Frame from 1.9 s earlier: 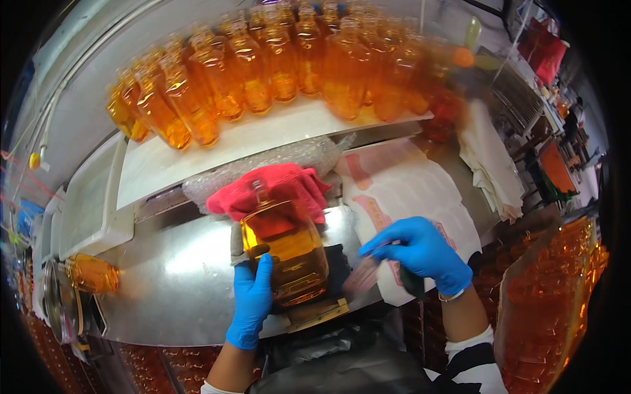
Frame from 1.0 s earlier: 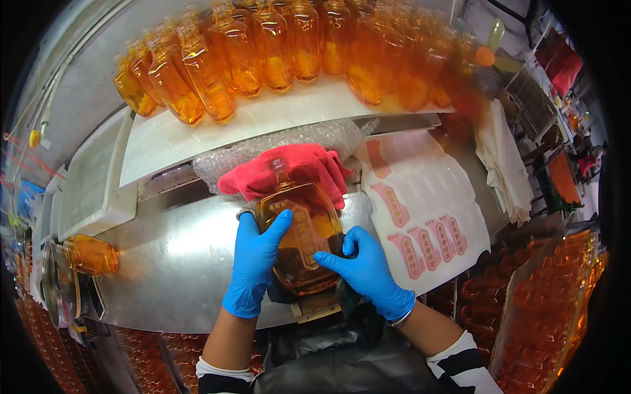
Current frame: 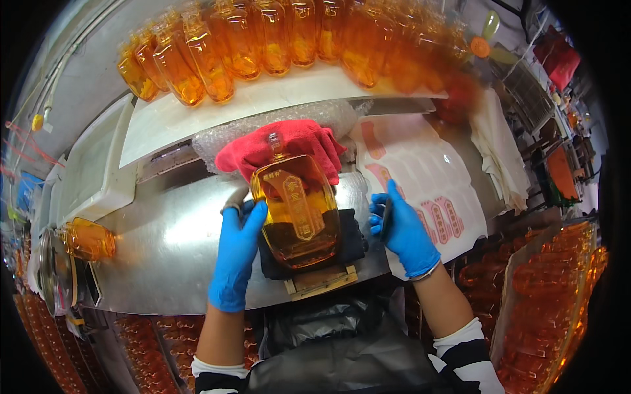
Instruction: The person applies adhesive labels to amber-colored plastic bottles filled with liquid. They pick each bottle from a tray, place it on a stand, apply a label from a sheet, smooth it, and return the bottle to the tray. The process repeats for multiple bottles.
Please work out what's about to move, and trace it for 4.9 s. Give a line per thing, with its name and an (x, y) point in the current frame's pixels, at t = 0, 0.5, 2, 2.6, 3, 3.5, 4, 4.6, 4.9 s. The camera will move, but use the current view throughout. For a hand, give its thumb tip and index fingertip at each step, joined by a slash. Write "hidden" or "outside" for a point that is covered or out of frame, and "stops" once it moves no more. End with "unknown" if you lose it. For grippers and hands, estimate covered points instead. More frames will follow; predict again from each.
amber bottle: (296, 210) (297, 213) (294, 214) (303, 221) (282, 230) (124, 238) (101, 236) stops
amber bottle: (179, 69) (179, 69) (179, 69) (179, 69) (179, 69) (179, 69) (179, 69) (161, 111) (275, 206)
dark green scraper card: (386, 219) (305, 205) hidden (399, 172) (332, 159) (356, 194) (389, 201) hidden hidden
pink and gold label: (298, 206) (291, 194) (292, 195) (287, 217) (284, 233) hidden hidden hidden hidden
pink and gold label: (452, 217) (452, 217) (452, 217) (452, 217) (452, 217) (452, 217) (452, 217) (452, 217) (467, 220)
left hand: (265, 205)/(251, 188) (305, 240)/(264, 208) (248, 201)/(259, 192) (271, 164)/(285, 164) (217, 177)/(242, 183) (90, 227)/(94, 230) (105, 150)/(88, 149) (149, 112)/(140, 116) (235, 202)/(229, 186)
right hand: (389, 182)/(374, 198) (316, 199)/(315, 190) (307, 225)/(301, 215) (407, 143)/(391, 149) (322, 175)/(324, 160) (364, 176)/(362, 170) (406, 174)/(396, 182) (446, 212)/(439, 200) (463, 235)/(459, 221)

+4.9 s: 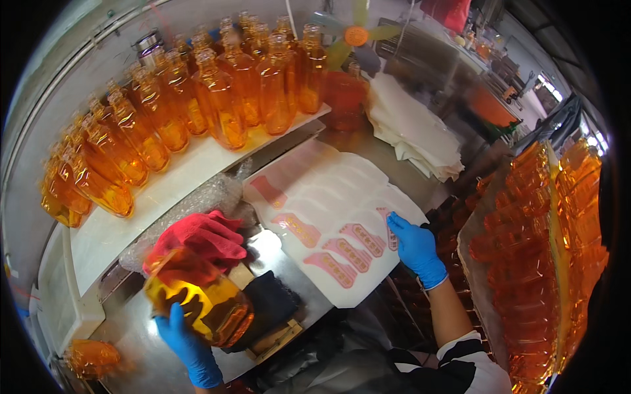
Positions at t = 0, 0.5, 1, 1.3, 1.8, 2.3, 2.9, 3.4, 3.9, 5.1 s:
amber bottle: (200, 297) (219, 297) (224, 293) (223, 293) (224, 294) (224, 293) (224, 292) (223, 290) (223, 289) (108, 353)
dark green scraper card: hidden hidden hidden hidden (285, 330) (282, 327) (281, 325) (300, 253) (216, 313) (301, 261)
pink and gold label: (388, 229) (406, 235) (251, 325) (206, 304) (203, 303) (202, 302) (205, 304) (210, 299) (196, 287) hidden
left hand: (171, 304)/(162, 290) (192, 300)/(186, 287) (204, 299)/(190, 281) (234, 308)/(186, 289) (198, 279)/(190, 272) (202, 276)/(191, 272) (201, 275)/(191, 271) (224, 315)/(193, 292) (239, 316)/(201, 296) (84, 348)/(84, 350)
right hand: (401, 234)/(390, 222) (409, 228)/(410, 233) (285, 300)/(275, 293) (217, 284)/(214, 274) (243, 305)/(270, 292) (243, 302)/(268, 291) (240, 302)/(266, 290) (303, 223)/(287, 237) (216, 308)/(209, 299) (303, 240)/(296, 240)

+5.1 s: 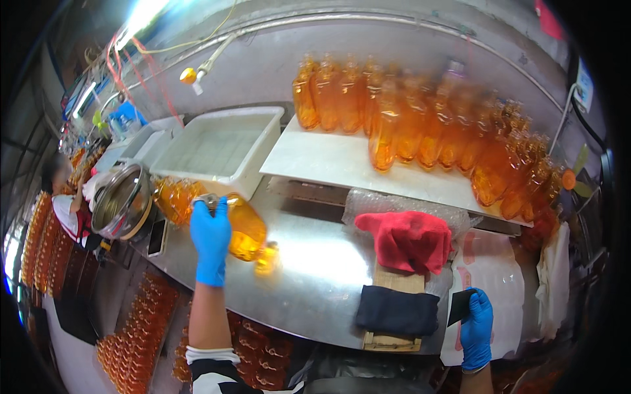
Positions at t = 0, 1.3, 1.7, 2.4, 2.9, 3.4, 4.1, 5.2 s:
amber bottle: (306, 98) (325, 209) (388, 282) (390, 284) (390, 286) (398, 283) stops
dark green scraper card: (459, 306) (497, 326) (475, 297) (503, 289) (510, 280) (485, 293) (422, 335) (415, 333)
pink and gold label: (469, 247) (469, 247) (468, 244) (497, 280) (502, 273) (480, 271) (410, 281) (407, 281)
left hand: (224, 201)/(216, 201) (306, 206)/(299, 192) (379, 268)/(375, 257) (380, 271)/(374, 262) (379, 271)/(376, 264) (388, 283)/(374, 258) (404, 273)/(386, 252) (399, 256)/(387, 249)
right hand: (475, 295)/(468, 292) (507, 296)/(504, 296) (474, 270)/(468, 253) (498, 271)/(512, 264) (504, 263)/(513, 265) (488, 263)/(487, 260) (416, 291)/(434, 295) (415, 294)/(423, 303)

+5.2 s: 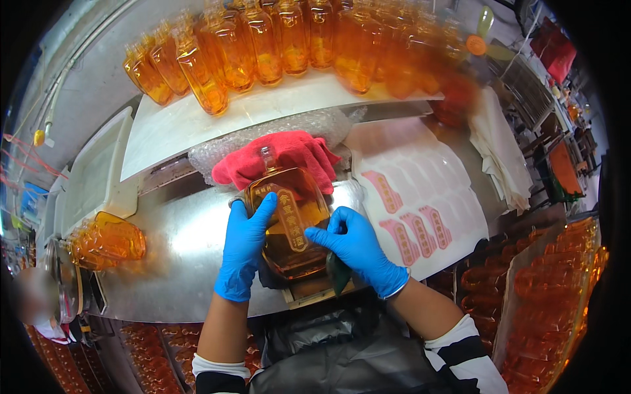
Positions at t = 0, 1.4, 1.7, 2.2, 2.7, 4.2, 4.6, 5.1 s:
amber bottle: (290, 223) (294, 225) (296, 225) (297, 226) (298, 224) (119, 235) stops
amber bottle: (149, 77) (149, 77) (149, 77) (149, 77) (149, 77) (149, 77) (154, 79) (186, 206)
dark green scraper card: (338, 273) (344, 273) (346, 273) (295, 225) (327, 287) (414, 209) (465, 245) (458, 270)
pink and gold label: (291, 220) (294, 219) (294, 220) (290, 207) (295, 219) hidden hidden hidden
pink and gold label: (437, 227) (437, 227) (437, 227) (437, 227) (437, 227) (437, 227) (437, 227) (452, 233)
left hand: (270, 195)/(261, 193) (292, 238)/(267, 216) (293, 238)/(269, 216) (302, 251)/(262, 216) (238, 172)/(275, 177) (90, 124)/(78, 120) (146, 77)/(137, 78) (152, 209)/(149, 195)
right hand: (312, 230)/(333, 234) (317, 238)/(335, 238) (320, 232)/(337, 237) (301, 215)/(297, 210) (348, 284)/(334, 273) (442, 186)/(422, 188) (475, 208)/(467, 217) (454, 252)/(450, 235)

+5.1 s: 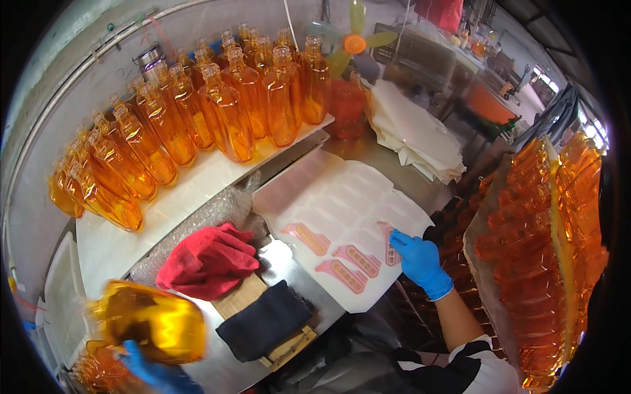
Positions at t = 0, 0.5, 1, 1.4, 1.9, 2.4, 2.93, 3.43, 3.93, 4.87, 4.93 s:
amber bottle: (150, 321) (242, 306) (244, 301) (243, 305) (244, 304) (245, 303) (244, 302) (244, 302) (245, 302) (252, 317) (242, 322)
dark green scraper card: (417, 265) (421, 283) (366, 296) (288, 306) (305, 339) (303, 338) (327, 283) (304, 266) (249, 309) (328, 283) (322, 269)
pink and gold label: (390, 243) (418, 258) (256, 323) (234, 305) (239, 307) (239, 306) (239, 303) (237, 304) (231, 297) hidden hidden
left hand: (126, 334)/(118, 320) (210, 307)/(206, 297) (221, 310)/(203, 296) (246, 317)/(207, 300) (214, 293)/(204, 284) (213, 291)/(204, 284) (226, 320)/(205, 302) (255, 325)/(208, 309) (255, 326)/(212, 309) (211, 306)/(209, 292) (200, 322)/(197, 306)
right hand: (405, 253)/(393, 241) (418, 252)/(417, 253) (253, 314)/(247, 309) (239, 285)/(254, 266) (261, 312)/(284, 302) (260, 311)/(282, 303) (316, 244)/(305, 265) (308, 244)/(296, 251) (252, 310)/(246, 296) (338, 280)/(332, 271) (335, 258)/(324, 250)

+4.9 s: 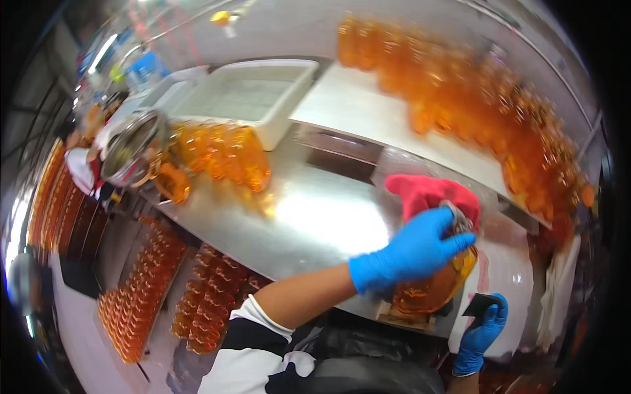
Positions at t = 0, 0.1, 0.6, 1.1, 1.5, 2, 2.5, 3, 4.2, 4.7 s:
amber bottle: (437, 274) (430, 269) (176, 203) (185, 191) stops
amber bottle: (424, 103) (424, 103) (424, 103) (416, 107) (418, 272) (397, 244) (403, 250) (409, 254) stops
dark green scraper card: (480, 306) (483, 295) (498, 208) (440, 111) (494, 272) hidden hidden hidden (437, 312) (435, 317)
pink and gold label: (488, 313) (488, 313) (488, 313) (489, 325) (489, 334) (489, 346) (474, 331) (443, 251) stops
left hand: (470, 240)/(460, 230) (450, 240)/(446, 228) (153, 177)/(153, 181) (170, 173)/(161, 165) (426, 260)/(425, 215) (412, 226)/(405, 213) (413, 231)/(406, 225) (419, 270)/(403, 224) (425, 222)/(411, 214) (428, 223)/(412, 214)
right hand: (489, 310)/(489, 302) (499, 296)/(496, 286) (490, 149)/(489, 146) (415, 66)/(426, 61) (481, 217)/(474, 198) (482, 351)/(494, 342) (465, 326)/(466, 318) (444, 228)/(455, 225) (456, 266)/(447, 280) (441, 275)/(442, 284)

